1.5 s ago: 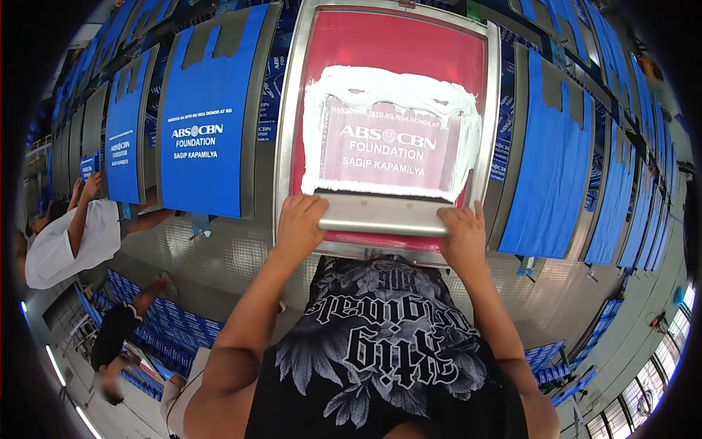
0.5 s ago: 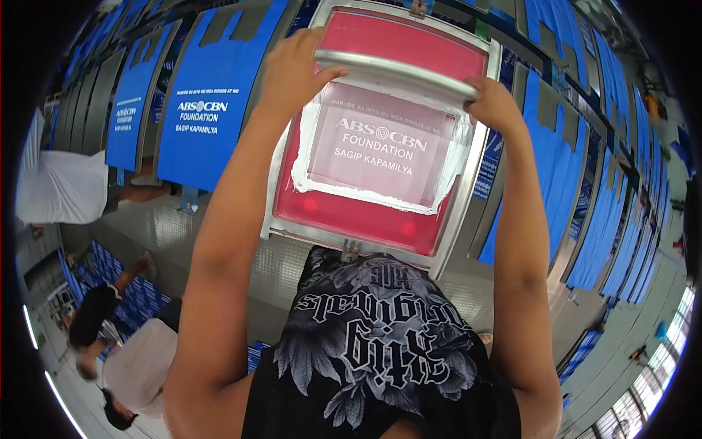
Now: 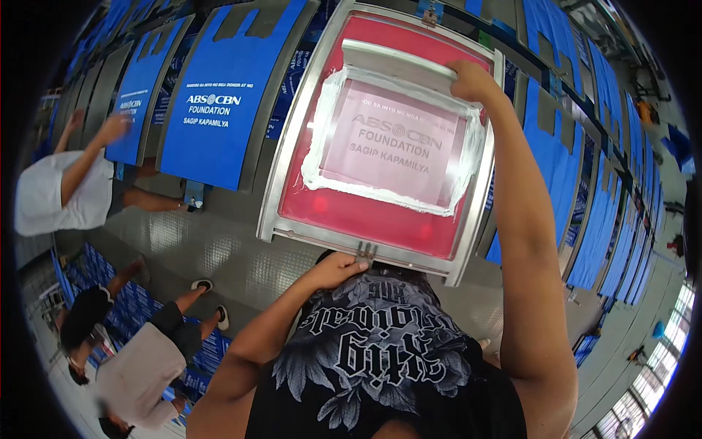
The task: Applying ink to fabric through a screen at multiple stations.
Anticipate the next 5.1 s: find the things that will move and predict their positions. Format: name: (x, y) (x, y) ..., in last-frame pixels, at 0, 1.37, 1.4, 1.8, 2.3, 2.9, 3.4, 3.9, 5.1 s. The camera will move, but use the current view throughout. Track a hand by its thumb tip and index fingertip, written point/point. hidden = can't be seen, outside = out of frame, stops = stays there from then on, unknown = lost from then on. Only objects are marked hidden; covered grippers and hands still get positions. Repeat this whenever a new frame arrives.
red printing screen with metal frame: (388, 137) (486, 174) (499, 181) (531, 196) (528, 201) (537, 194) stops
metal-handled squeegee: (399, 64) (492, 200) (506, 206) (535, 212) (532, 207) (544, 234) (530, 254) (537, 213) (562, 158)
left hand: (367, 265)/(360, 276) (378, 191)/(367, 177) (397, 194)/(386, 180) (467, 213)/(456, 200) (468, 203)/(453, 190) (516, 224)/(521, 210) (492, 250)/(504, 236) (508, 204)/(508, 191) (546, 170)/(542, 159)
right hand: (460, 88)/(447, 69) (542, 227)/(539, 214) (548, 233)/(547, 220) (570, 234)/(570, 223) (567, 227)/(565, 217) (567, 252)/(567, 240) (556, 264)/(557, 253) (567, 230)/(562, 218) (581, 180)/(577, 166)

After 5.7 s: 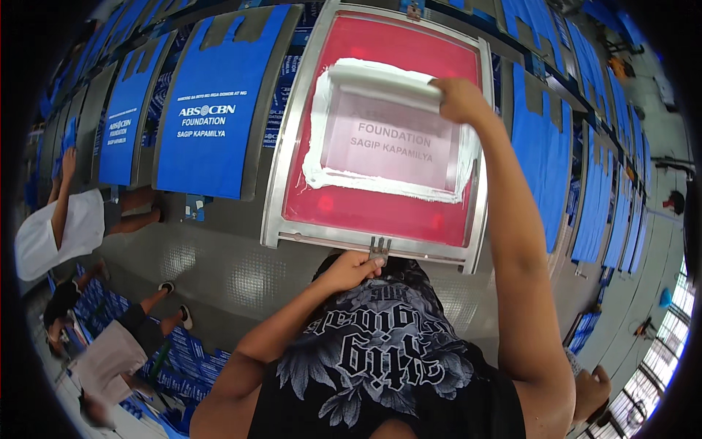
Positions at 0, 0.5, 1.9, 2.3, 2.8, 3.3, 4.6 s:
red printing screen with metal frame: (388, 130) (385, 130) (523, 178) (524, 180) (527, 172) stops
metal-handled squeegee: (386, 88) (379, 183) (528, 186) (527, 189) (537, 229) (535, 216) (534, 205)
left hand: (383, 261)/(377, 275) (370, 254)/(360, 267) (470, 190)/(451, 183) (472, 191)/(456, 182) (512, 230)/(515, 209) (501, 217)/(509, 202) (507, 203)/(511, 192)
right hand: (447, 108)/(429, 90) (443, 200)/(444, 180) (564, 206)/(561, 196) (563, 206)/(561, 197) (563, 237)/(559, 225) (561, 224)/(559, 214) (560, 220)/(555, 209)

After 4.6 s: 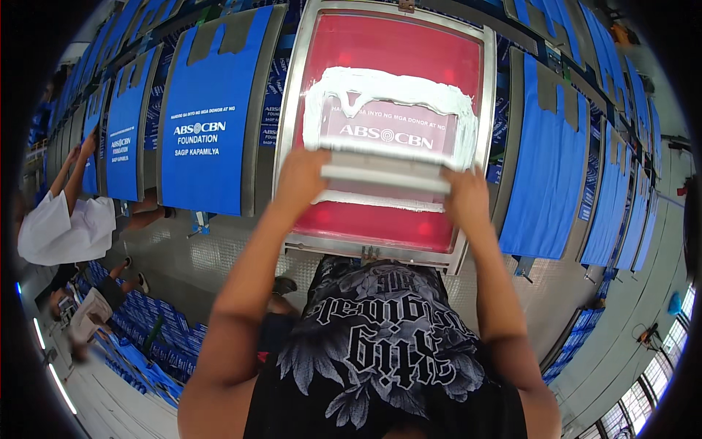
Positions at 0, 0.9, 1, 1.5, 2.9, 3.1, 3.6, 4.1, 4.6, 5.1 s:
red printing screen with metal frame: (388, 126) (388, 133) (385, 134) (382, 136) (541, 184) (539, 183) (545, 177) stops
metal-handled squeegee: (385, 173) (383, 69) (379, 99) (371, 193) (539, 191) (536, 190) (541, 238) (541, 209) (552, 159) (558, 151)
left hand: (325, 175)/(329, 160) (377, 266)/(373, 278) (377, 267)/(374, 281) (368, 257)/(357, 269) (475, 190)/(459, 178) (475, 189)/(459, 176) (514, 239)/(518, 217) (502, 215)/(512, 199) (520, 165)/(518, 149) (531, 152)/(525, 134)
right hand: (455, 194)/(445, 177) (447, 90)/(431, 70) (447, 120)/(429, 99) (443, 209)/(445, 191) (577, 209)/(575, 199) (575, 209)/(573, 200) (570, 246)/(569, 234) (569, 223)/(569, 211) (579, 189)/(576, 175) (584, 179)/(579, 167)

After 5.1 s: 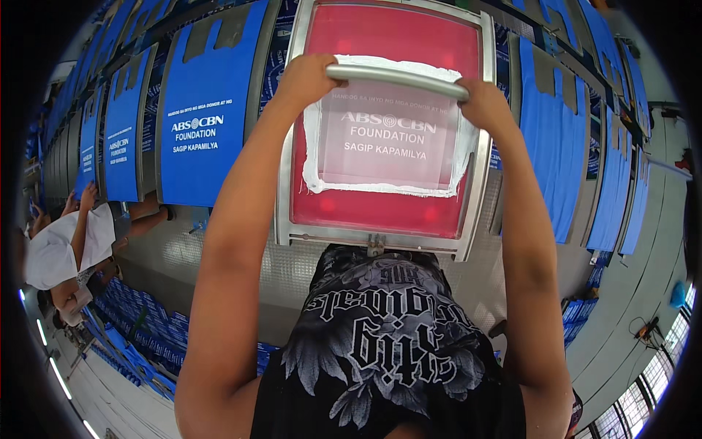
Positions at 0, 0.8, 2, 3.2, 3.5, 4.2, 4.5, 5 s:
red printing screen with metal frame: (388, 119) (388, 119) (394, 126) (539, 163) (538, 165) (542, 158) stops
metal-handled squeegee: (397, 80) (391, 51) (385, 164) (540, 173) (540, 175) (563, 175) (545, 209) (554, 150)
left hand: (341, 92)/(333, 76) (349, 154)/(320, 142) (344, 232)/(330, 235) (478, 184)/(460, 172) (482, 180)/(464, 167) (531, 171)/(535, 158) (506, 216)/(515, 199) (522, 151)/(520, 136)
right hand: (468, 111)/(456, 95) (468, 75)/(459, 58) (455, 180)/(455, 162) (581, 193)/(578, 181) (579, 194)/(576, 183) (588, 192)/(585, 179) (574, 219)/(573, 209) (583, 173)/(577, 159)

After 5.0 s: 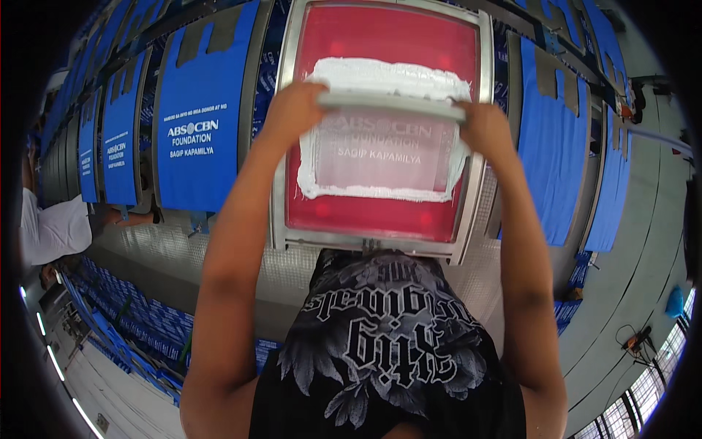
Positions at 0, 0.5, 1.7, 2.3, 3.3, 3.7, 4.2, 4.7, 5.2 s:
red printing screen with metal frame: (384, 121) (384, 121) (385, 124) (383, 122) (530, 166) (532, 161) (527, 166) (528, 156) (528, 156)
metal-handled squeegee: (391, 105) (395, 82) (377, 60) (367, 196) (539, 195) (544, 183) (540, 185) (550, 224) (543, 222)
left hand: (328, 117)/(325, 100) (340, 98)/(331, 86) (377, 263)/(374, 272) (374, 251)/(364, 263) (458, 193)/(445, 175) (478, 192)/(459, 179) (478, 187)/(461, 174) (525, 218)/(529, 203) (505, 224)/(514, 209)
right hand: (467, 132)/(454, 114) (467, 113)/(456, 98) (444, 76)/(426, 56) (439, 212)/(435, 191) (580, 219)/(580, 207) (584, 204)/(582, 192) (580, 204)/(578, 192) (577, 232)/(575, 219) (573, 228)/(571, 218)

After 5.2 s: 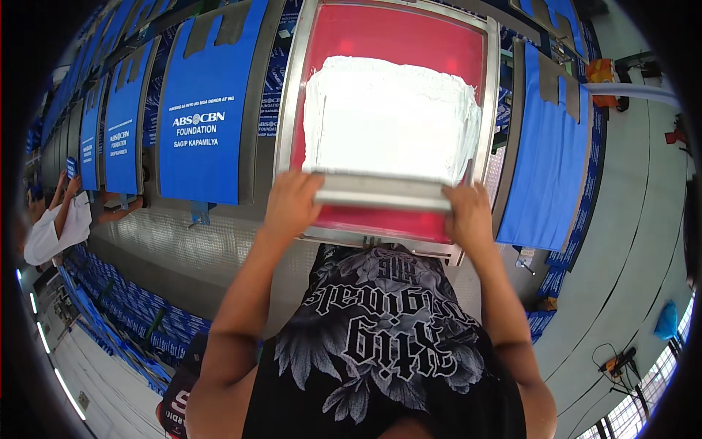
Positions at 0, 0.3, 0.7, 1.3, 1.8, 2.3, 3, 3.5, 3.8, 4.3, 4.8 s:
red printing screen with metal frame: (389, 119) (389, 119) (389, 119) (389, 119) (389, 119) (392, 117) (381, 118) (414, 135) (527, 171) (531, 170) (541, 174)
metal-handled squeegee: (382, 192) (393, 122) (387, 197) (389, 168) (399, 48) (382, 66) (376, 173) (421, 165) (534, 199) (539, 181) (539, 189)
left hand: (316, 194)/(322, 174) (333, 127)/(335, 112) (321, 191)/(328, 174) (324, 171)/(332, 152) (343, 143)/(324, 130) (378, 257)/(374, 270) (365, 247)/(353, 260) (296, 175)/(292, 164) (451, 196)/(444, 181) (474, 189)/(459, 178) (484, 192)/(467, 176)
right hand: (457, 205)/(448, 188) (467, 145)/(456, 127) (456, 203)/(444, 188) (461, 185)/(450, 168) (481, 79)/(469, 58) (451, 89)/(430, 68) (449, 195)/(454, 177) (495, 185)/(494, 170) (575, 223)/(574, 212) (579, 205)/(577, 193) (577, 212)/(576, 200)

